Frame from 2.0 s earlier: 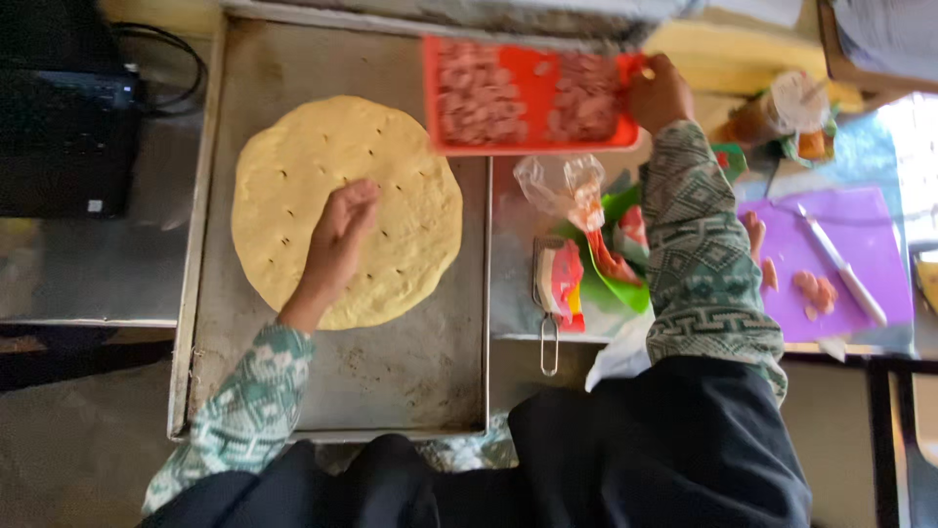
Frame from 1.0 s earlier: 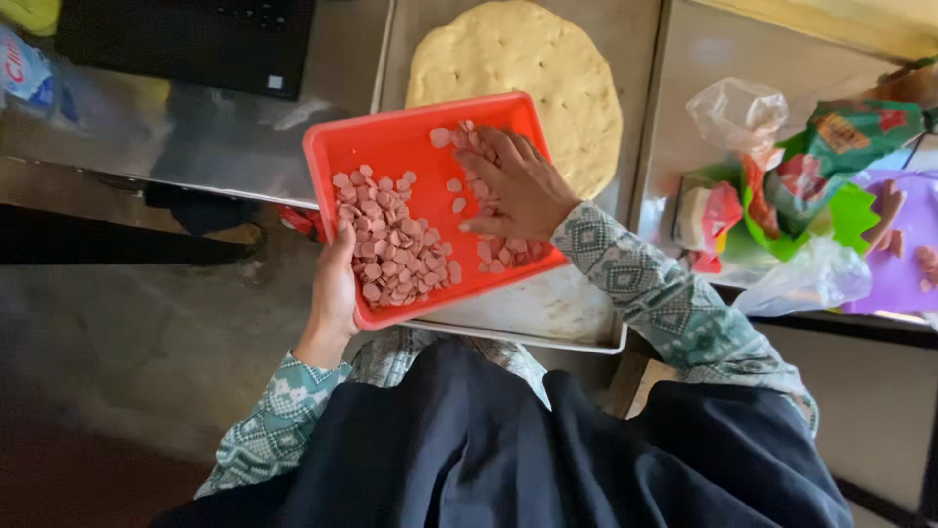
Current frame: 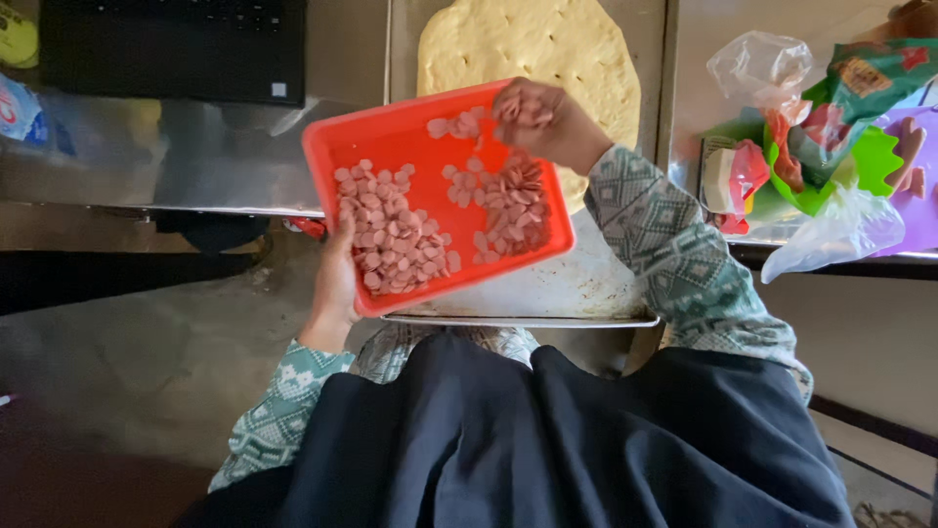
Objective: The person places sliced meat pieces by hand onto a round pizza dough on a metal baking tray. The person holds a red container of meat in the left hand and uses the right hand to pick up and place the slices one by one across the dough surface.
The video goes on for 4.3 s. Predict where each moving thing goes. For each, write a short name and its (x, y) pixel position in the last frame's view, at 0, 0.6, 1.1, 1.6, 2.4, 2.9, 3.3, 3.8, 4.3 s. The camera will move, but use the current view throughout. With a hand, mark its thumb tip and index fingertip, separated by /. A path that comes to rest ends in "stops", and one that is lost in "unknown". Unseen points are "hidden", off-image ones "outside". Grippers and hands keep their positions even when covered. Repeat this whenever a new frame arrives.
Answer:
red plastic container: (437, 194) (308, 193) (317, 187) (323, 175) (329, 175) (323, 178) (319, 175) (316, 180) (312, 180)
handful of pink meat slices: (522, 109) (549, 110) stops
pink meat slice: hidden hidden hidden hidden hidden (585, 143) (597, 174) stops
left hand: (348, 213)/(372, 194) (234, 251)/(250, 217) (245, 244)/(256, 209) (256, 233)/(265, 196) (264, 234)/(274, 194) (256, 239)/(263, 198) (254, 235)/(263, 197) (255, 241)/(260, 208) (251, 241)/(256, 200)
right hand: (497, 134)/(493, 121) (542, 93)/(542, 78) (572, 120)/(567, 106) (581, 192)/(575, 184) (588, 164)/(592, 156) (586, 144)/(591, 142) (597, 174)/(604, 174) (610, 164)/(616, 160) (628, 129)/(624, 128)

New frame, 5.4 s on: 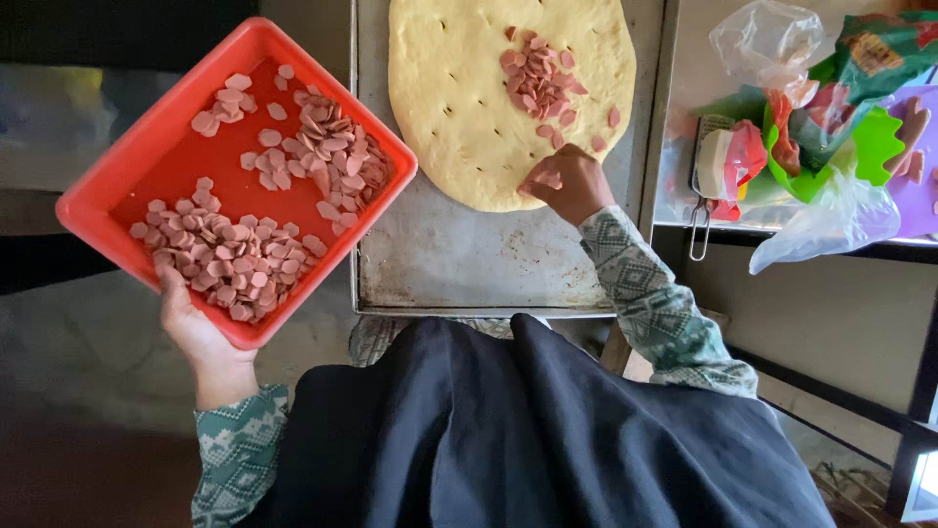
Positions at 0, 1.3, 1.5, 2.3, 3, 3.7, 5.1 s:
red plastic container: (237, 182) (206, 200) (210, 202) (195, 221) (182, 227) (175, 235) (162, 246)
left hand: (168, 264)/(180, 217) (139, 289)/(156, 242) (144, 291)/(162, 242) (131, 312)/(154, 264) (118, 323)/(136, 267) (113, 331)/(134, 271) (103, 345)/(131, 293)
right hand: (524, 188)/(530, 181) (499, 193)/(498, 188) (501, 188)/(502, 185) (460, 168)/(450, 158) (533, 90)/(527, 63) (509, 61)/(486, 68) (423, 147)/(419, 140)

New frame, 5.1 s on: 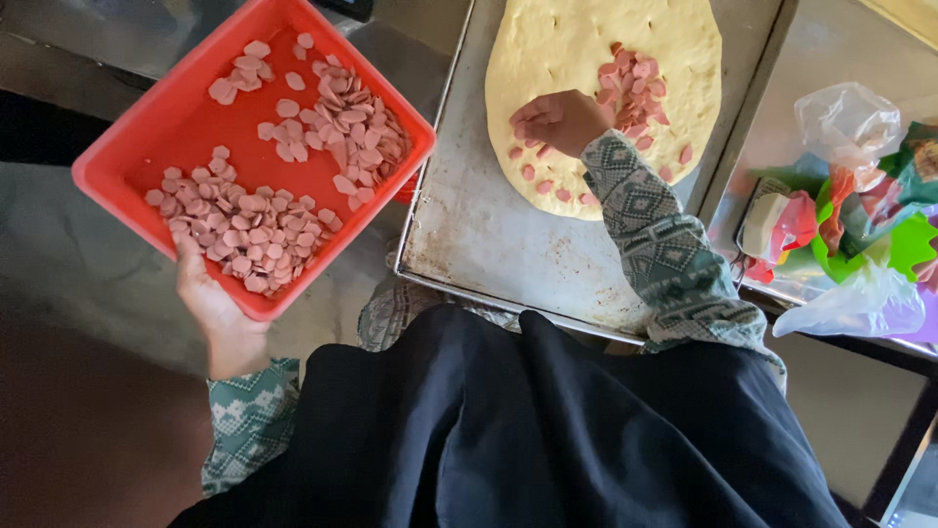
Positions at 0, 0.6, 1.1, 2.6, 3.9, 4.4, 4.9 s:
red plastic container: (255, 153) (249, 154) (245, 155) (247, 163) (254, 164) (247, 151) (239, 164)
left hand: (179, 232)/(209, 191) (176, 237)/(206, 189) (177, 241)/(202, 195) (174, 245)/(202, 203) (186, 242)/(208, 201) (177, 225)/(199, 190) (172, 240)/(195, 207)
right hand: (517, 131)/(513, 123) (505, 138)/(518, 136) (520, 92)/(524, 98) (499, 90)/(506, 84) (538, 47)/(540, 46) (641, 49)/(632, 47) (542, 28)/(539, 42)

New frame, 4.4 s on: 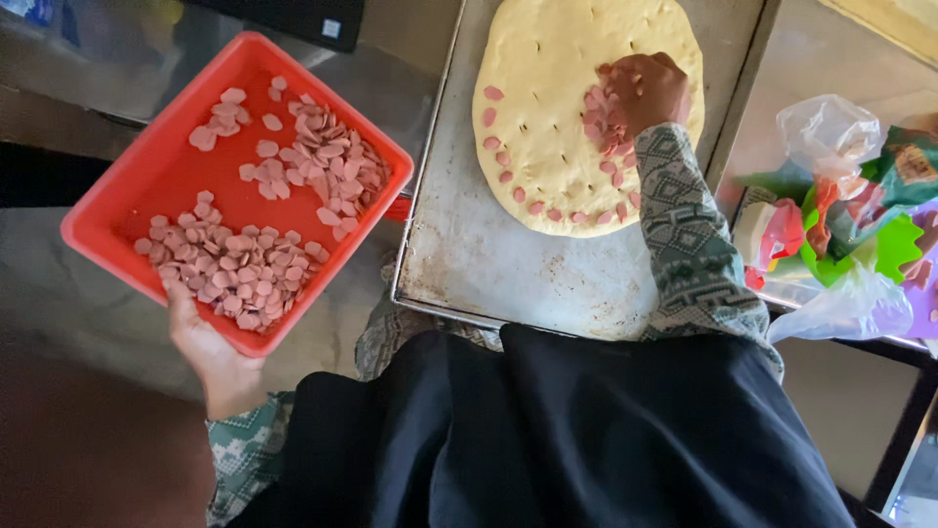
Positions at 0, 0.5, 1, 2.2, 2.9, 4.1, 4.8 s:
red plastic container: (237, 194) (230, 206) (215, 217) (211, 220) (196, 226) (243, 190) (272, 171)
pink meat slice: hidden (519, 67) (500, 69) stops
left hand: (170, 275)/(190, 234) (165, 289)/(187, 251) (152, 306)/(170, 263) (155, 311)/(176, 266) (138, 318)/(160, 273) (178, 275)/(190, 224) (204, 252)/(216, 214)
right hand: (624, 69)/(616, 67) (526, 54)/(523, 67) (604, 66)/(609, 57) (498, 45)/(509, 41) (519, 15)/(508, 19) (642, 106)/(631, 97) (702, 136)/(697, 137)

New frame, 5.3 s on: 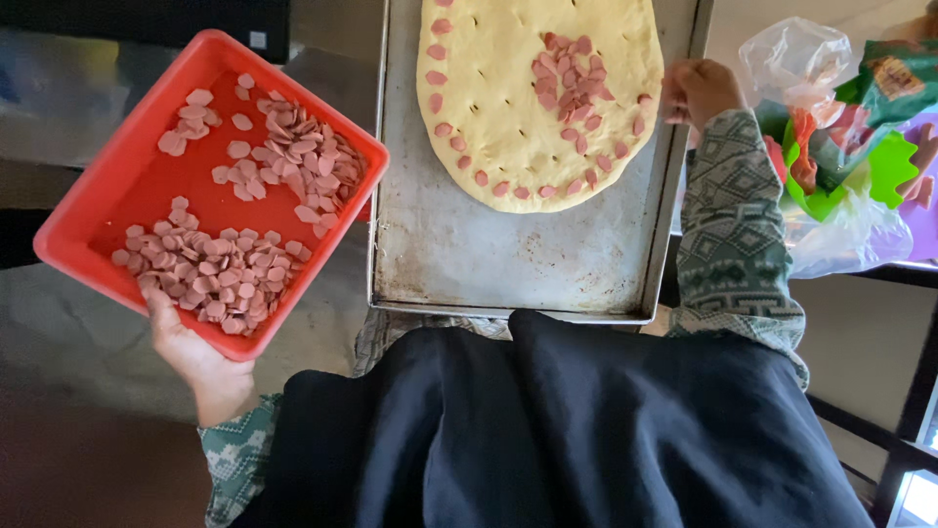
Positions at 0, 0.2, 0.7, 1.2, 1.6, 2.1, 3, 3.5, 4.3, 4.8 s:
red plastic container: (213, 194) (217, 193) (212, 202) (208, 209) (207, 208) (209, 218) (213, 204) (205, 222) (209, 214) (212, 205)
left hand: (149, 284)/(160, 238) (156, 284)/(162, 237) (151, 291)/(163, 243) (149, 302)/(162, 253) (151, 301)/(157, 253) (153, 309)/(164, 258) (160, 298)/(163, 247) (149, 310)/(164, 260) (153, 305)/(163, 244) (156, 294)/(168, 245)
right hand: (678, 68)/(666, 79) (665, 77)/(664, 71) (669, 57)/(668, 52) (601, 72)/(608, 68) (597, 92)/(603, 90) (644, 31)/(641, 32) (622, 53)/(638, 60) (647, 3)/(644, 13) (636, 20)/(629, 15) (580, 84)/(600, 70)

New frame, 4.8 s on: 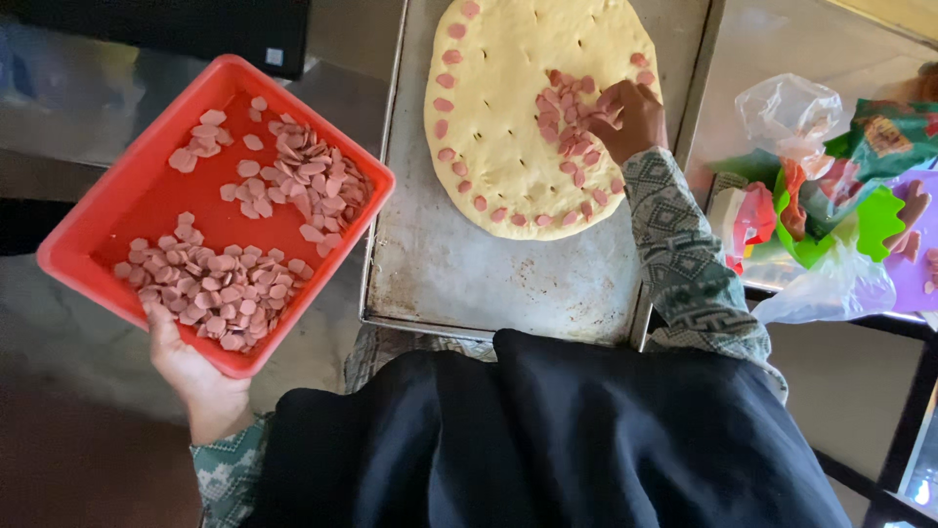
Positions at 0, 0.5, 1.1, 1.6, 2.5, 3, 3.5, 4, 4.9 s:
red plastic container: (217, 214) (205, 226) (193, 228) (212, 211) (196, 232) (212, 204) (228, 198) (213, 214) (217, 216)
left hand: (154, 300)/(170, 250) (144, 313)/(159, 265) (131, 314)/(147, 264) (153, 298)/(165, 247) (134, 315)/(151, 268) (149, 292)/(154, 242) (159, 282)/(166, 229) (145, 302)/(151, 246) (148, 302)/(160, 250)
right hand: (583, 121)/(603, 109) (633, 37)/(632, 35) (614, 17)/(625, 18) (577, 82)/(587, 83) outside (601, 130)/(609, 127) (542, 192)/(538, 189) (588, 156)/(590, 153) (582, 147)/(588, 141)

